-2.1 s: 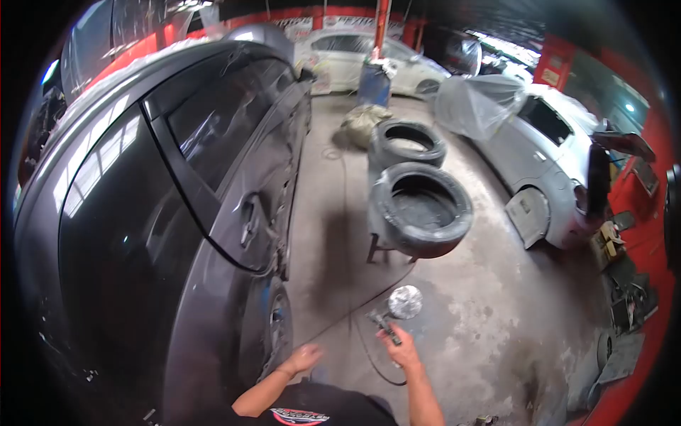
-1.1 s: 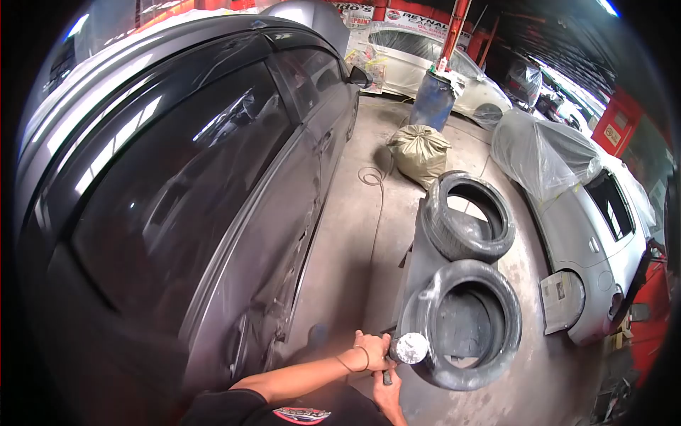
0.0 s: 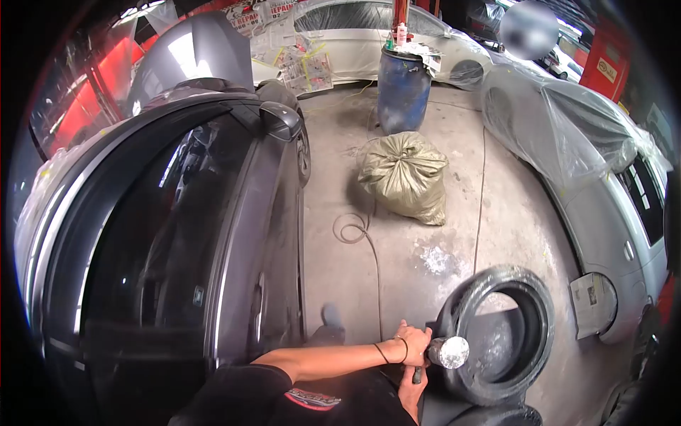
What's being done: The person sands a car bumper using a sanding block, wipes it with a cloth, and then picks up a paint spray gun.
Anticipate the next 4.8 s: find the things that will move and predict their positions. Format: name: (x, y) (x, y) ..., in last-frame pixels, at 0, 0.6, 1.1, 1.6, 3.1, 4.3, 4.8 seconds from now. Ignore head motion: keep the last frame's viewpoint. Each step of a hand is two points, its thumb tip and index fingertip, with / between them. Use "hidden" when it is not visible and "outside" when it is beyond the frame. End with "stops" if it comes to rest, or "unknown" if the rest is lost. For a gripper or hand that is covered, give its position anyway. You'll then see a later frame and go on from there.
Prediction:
paint spray gun with metal cup: (437, 355) (406, 179) (395, 101) (385, 86) (342, 47) (250, 54) (223, 60)
black air hose: (378, 277) (343, 165) (338, 86) (344, 81) (336, 47) hidden hidden
left hand: (424, 364)/(422, 336) (391, 179)/(393, 166) (388, 105)/(388, 103) (372, 86)/(378, 86) (339, 45)/(335, 48) (250, 74)/(247, 79) (215, 81)/(217, 85)
right hand: (411, 363)/(410, 362) (386, 190)/(385, 196) (383, 105)/(381, 114) (368, 96)/(376, 103) (338, 51)/(340, 55) (251, 53)/(251, 55) (222, 61)/(222, 62)

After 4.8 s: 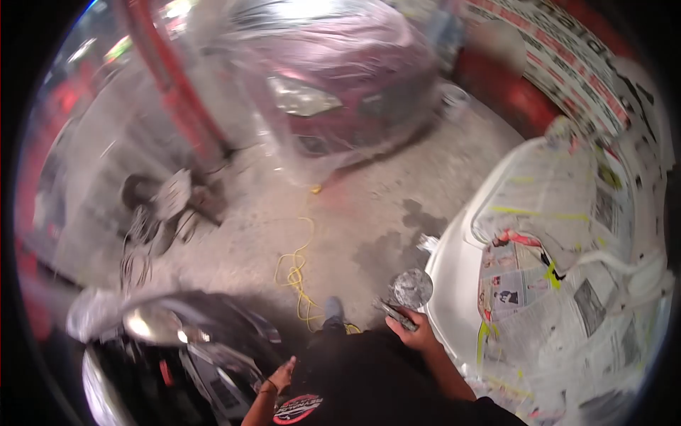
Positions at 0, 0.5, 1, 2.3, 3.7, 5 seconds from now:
paint spray gun with metal cup: (404, 300) (421, 213) (410, 216) (381, 281) (378, 267) (376, 266)
left hand: (297, 362)/(298, 363) (338, 228)/(340, 227) (344, 189)/(345, 193) (377, 239)/(379, 240) (373, 246)/(377, 249) (374, 246)/(378, 250)
right hand: (388, 321)/(392, 308) (404, 214)/(401, 216) (401, 198)/(399, 202) (382, 281)/(385, 278) (377, 265)/(379, 265) (376, 265)/(378, 265)

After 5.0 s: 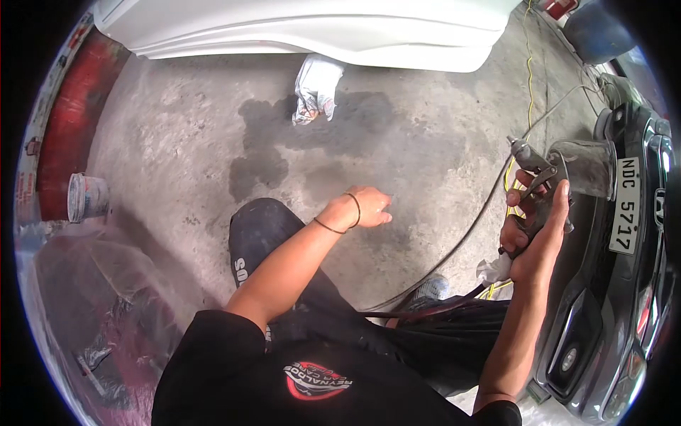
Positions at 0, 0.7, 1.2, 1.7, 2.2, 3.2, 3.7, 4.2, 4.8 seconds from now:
paint spray gun with metal cup: (553, 179) (551, 175) (561, 190) (578, 205) (554, 181) (564, 85) (539, 97) (574, 114) (477, 86)
black air hose: (447, 256) (449, 253) (454, 249) (452, 253) (460, 257) (412, 290) (413, 284) (364, 272) (371, 262)
left hand: (384, 219)/(384, 205) (382, 218)/(382, 204) (390, 219)/(389, 206) (395, 220)/(393, 209) (393, 219)/(392, 205) (389, 217)/(388, 202) (373, 180)/(374, 176) (366, 165)/(368, 163) (348, 158)/(338, 158)
right hand: (567, 180)/(521, 175) (567, 179)/(518, 174) (574, 196)/(526, 186) (590, 207)/(548, 195) (570, 181)/(519, 179) (565, 72)/(541, 84) (548, 91)/(513, 108) (569, 97)/(542, 102) (476, 87)/(444, 106)

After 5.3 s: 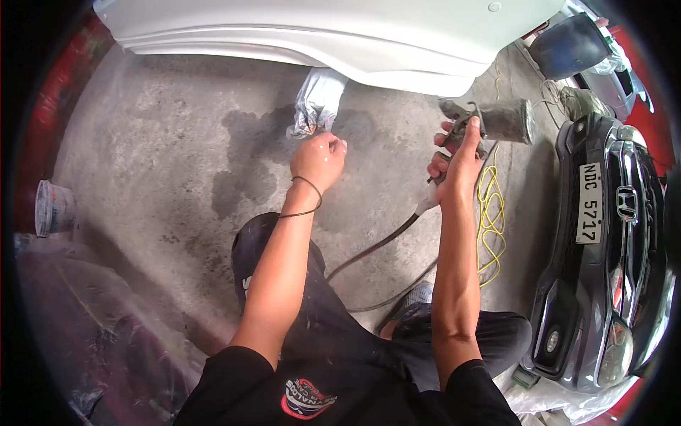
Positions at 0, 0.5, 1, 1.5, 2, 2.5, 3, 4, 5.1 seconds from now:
paint spray gun with metal cup: (480, 122) (488, 130) (444, 141) (472, 164) (486, 158) (551, 153) (512, 77) (580, 231) (125, 170)
black air hose: (356, 261) (330, 285) (354, 272) (354, 267) (350, 282) (380, 241) (463, 355) (477, 90) (114, 224)
left hand: (343, 143)/(337, 146) (335, 139)/(330, 141) (320, 129)/(319, 134) (323, 120)/(331, 121) (325, 119)/(333, 120) (365, 156)/(373, 162) outside (52, 245)/(93, 216) (66, 148)/(79, 138)
right hand: (478, 119)/(446, 127) (486, 119)/(456, 123) (444, 146)/(410, 155) (471, 166)/(438, 169) (483, 156)/(456, 157) (548, 140)/(527, 142) (513, 80)/(471, 103) (628, 228)/(486, 191) (93, 150)/(115, 154)

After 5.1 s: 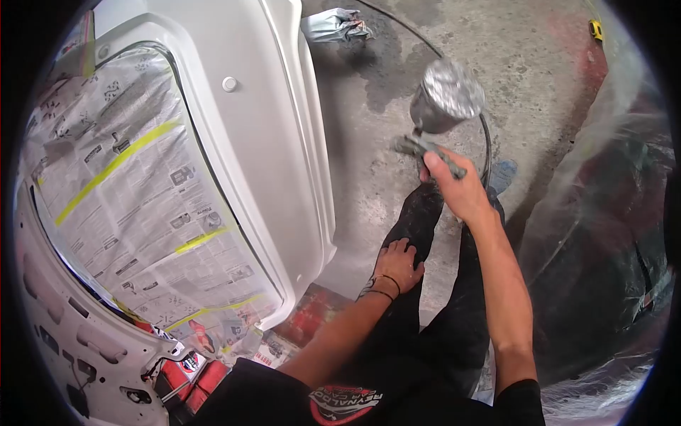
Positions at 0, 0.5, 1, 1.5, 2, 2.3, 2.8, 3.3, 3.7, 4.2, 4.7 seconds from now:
paint spray gun with metal cup: (436, 126) (353, 49) (360, 61) (360, 24) (364, 180) (378, 243) (391, 224) (391, 223) (379, 214) (378, 217) (384, 215)
black air hose: (485, 133) (433, 74) (445, 74) (438, 78) (457, 157) (477, 208) (481, 223) (467, 228) (463, 227) (456, 222) (440, 229)
left hand: (420, 265)/(412, 251) (415, 258)/(408, 247) (415, 255)/(408, 244) (411, 254)/(404, 243) (417, 283)/(411, 272) (409, 309)/(405, 300) (405, 310)/(402, 302) (403, 310)/(401, 302) (401, 310)/(399, 302) stops
right hand: (422, 160)/(425, 158) (344, 62)/(362, 88) (351, 76)/(367, 104) (348, 34)/(357, 57) (361, 205)/(372, 201) (385, 264)/(389, 253) (398, 245)/(399, 234) (392, 241)/(393, 245) (380, 233)/(384, 231) (375, 239)/(382, 224) (378, 239)/(384, 230)

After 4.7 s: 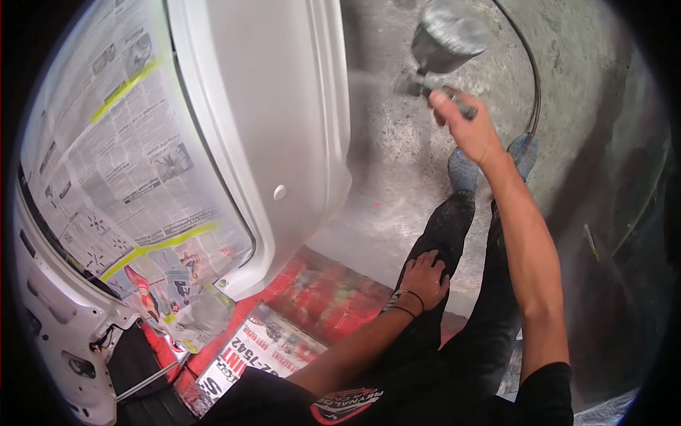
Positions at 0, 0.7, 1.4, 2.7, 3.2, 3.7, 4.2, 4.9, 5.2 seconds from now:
paint spray gun with metal cup: (436, 64) (448, 263) (517, 416) (431, 417) outside (303, 367) (304, 364) (299, 364) (281, 341)
black air hose: (536, 85) (531, 97) (514, 330) (375, 396) (298, 417) (282, 355) (281, 364) (290, 362) (274, 330)
left hand: (446, 277)/(442, 266) (406, 323)/(406, 303) (382, 359)/(385, 348) (372, 372)/(378, 369) (346, 409)/(357, 408) (320, 366)/(323, 369) (317, 364)/(324, 362) (297, 368)/(299, 370) (279, 348)/(278, 349)
right hand: (429, 98)/(435, 107) (434, 310)/(449, 276) (511, 425)/(494, 410) (427, 418)/(429, 413) outside/(337, 420) (297, 372)/(302, 363) (295, 370)/(300, 363) (300, 362)/(305, 359) (284, 337)/(289, 333)

